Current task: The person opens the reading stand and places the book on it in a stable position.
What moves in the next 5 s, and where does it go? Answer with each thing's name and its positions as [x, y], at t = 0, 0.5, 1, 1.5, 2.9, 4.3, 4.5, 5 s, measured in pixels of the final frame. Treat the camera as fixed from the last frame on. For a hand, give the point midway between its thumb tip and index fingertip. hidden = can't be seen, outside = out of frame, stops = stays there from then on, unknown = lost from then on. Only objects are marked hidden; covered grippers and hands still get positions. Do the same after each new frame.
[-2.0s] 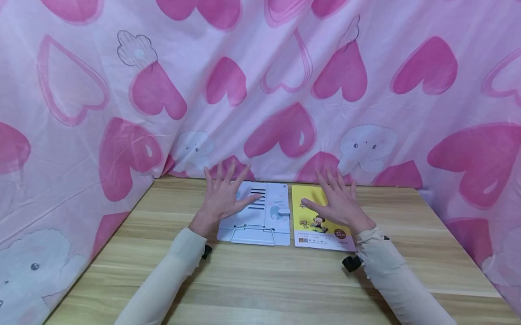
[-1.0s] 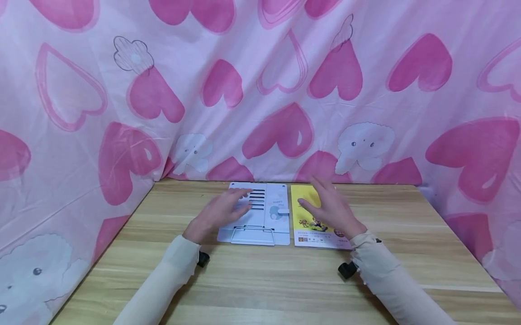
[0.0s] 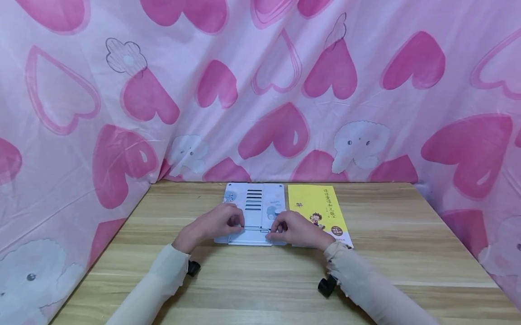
white folding reading stand: [253, 213] [253, 213] [253, 213] [252, 213] [252, 213] [254, 208] [254, 206] [253, 202]
left hand: [243, 232] [237, 238] [236, 238] [235, 240] [224, 205] [226, 200] [226, 198] [225, 195]
right hand: [269, 240] [270, 242] [271, 242] [269, 246] [284, 213] [287, 207] stops

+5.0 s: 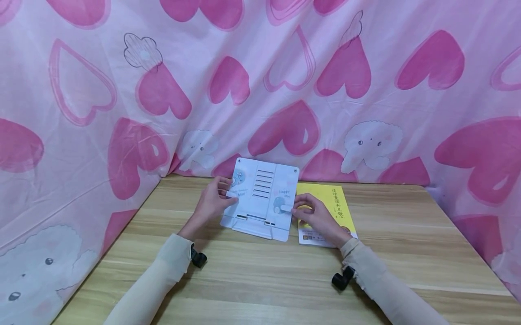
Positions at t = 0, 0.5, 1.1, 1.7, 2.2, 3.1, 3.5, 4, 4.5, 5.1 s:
white folding reading stand: [261, 199] [261, 199] [258, 201] [255, 206] [254, 205] stops
left hand: [234, 191] [232, 188] [233, 186] [233, 187] [241, 168] [249, 180] [242, 179] [239, 175] stops
right hand: [293, 206] [289, 212] [283, 216] [275, 233] [273, 232] [277, 224] [279, 230] [279, 234] stops

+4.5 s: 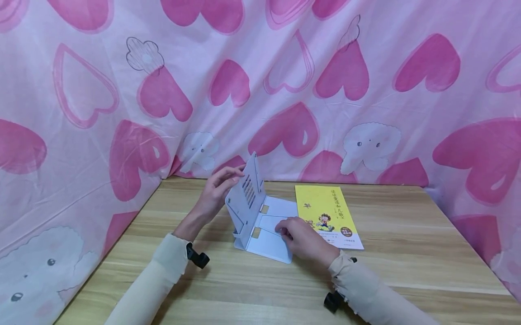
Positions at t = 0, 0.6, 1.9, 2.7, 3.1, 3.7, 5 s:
white folding reading stand: [251, 208] [251, 207] [264, 212] [263, 209] [262, 209] [262, 208] [265, 203]
left hand: [240, 177] [239, 176] [274, 193] [262, 184] [268, 183] [266, 183] [248, 187]
right hand: [279, 236] [279, 236] [275, 232] [256, 242] [248, 241] [253, 237] [275, 226]

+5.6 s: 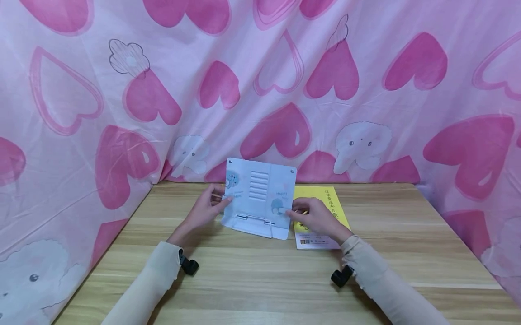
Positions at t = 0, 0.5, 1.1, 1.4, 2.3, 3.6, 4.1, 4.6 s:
yellow children's book: [321, 216] [321, 216] [321, 216] [321, 216] [331, 217] [334, 221] [333, 217] [327, 203]
left hand: [228, 196] [232, 198] [232, 194] [238, 191] [308, 226] [316, 222] [313, 222] [309, 209]
right hand: [286, 213] [293, 200] [294, 200] [295, 203] [333, 214] [336, 214] [343, 205] [348, 194]

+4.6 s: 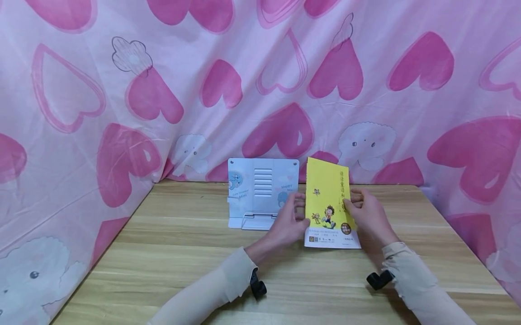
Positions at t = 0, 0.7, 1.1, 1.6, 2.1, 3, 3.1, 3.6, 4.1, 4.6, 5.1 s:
yellow children's book: [330, 204] [317, 183] [314, 175] [304, 171] [291, 165] [269, 163] [268, 163] [269, 168] [267, 174] [266, 181] [265, 183]
left hand: [311, 210] [297, 191] [287, 182] [276, 178] [263, 173] [241, 173] [240, 173] [240, 177] [239, 179] [239, 187] [238, 189]
right hand: [350, 195] [343, 192] [342, 187] [335, 181] [321, 174] [302, 173] [301, 173] [298, 179] [296, 184] [294, 190] [293, 192]

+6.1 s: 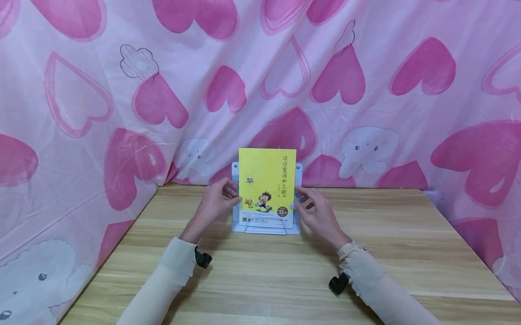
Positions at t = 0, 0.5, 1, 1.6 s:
white folding reading stand: [266, 229] [266, 228] [281, 224] [281, 225]
yellow children's book: [267, 188] [271, 187] [286, 185] [288, 185]
left hand: [238, 194] [239, 194] [251, 196] [253, 195]
right hand: [296, 197] [303, 196] [317, 196] [319, 197]

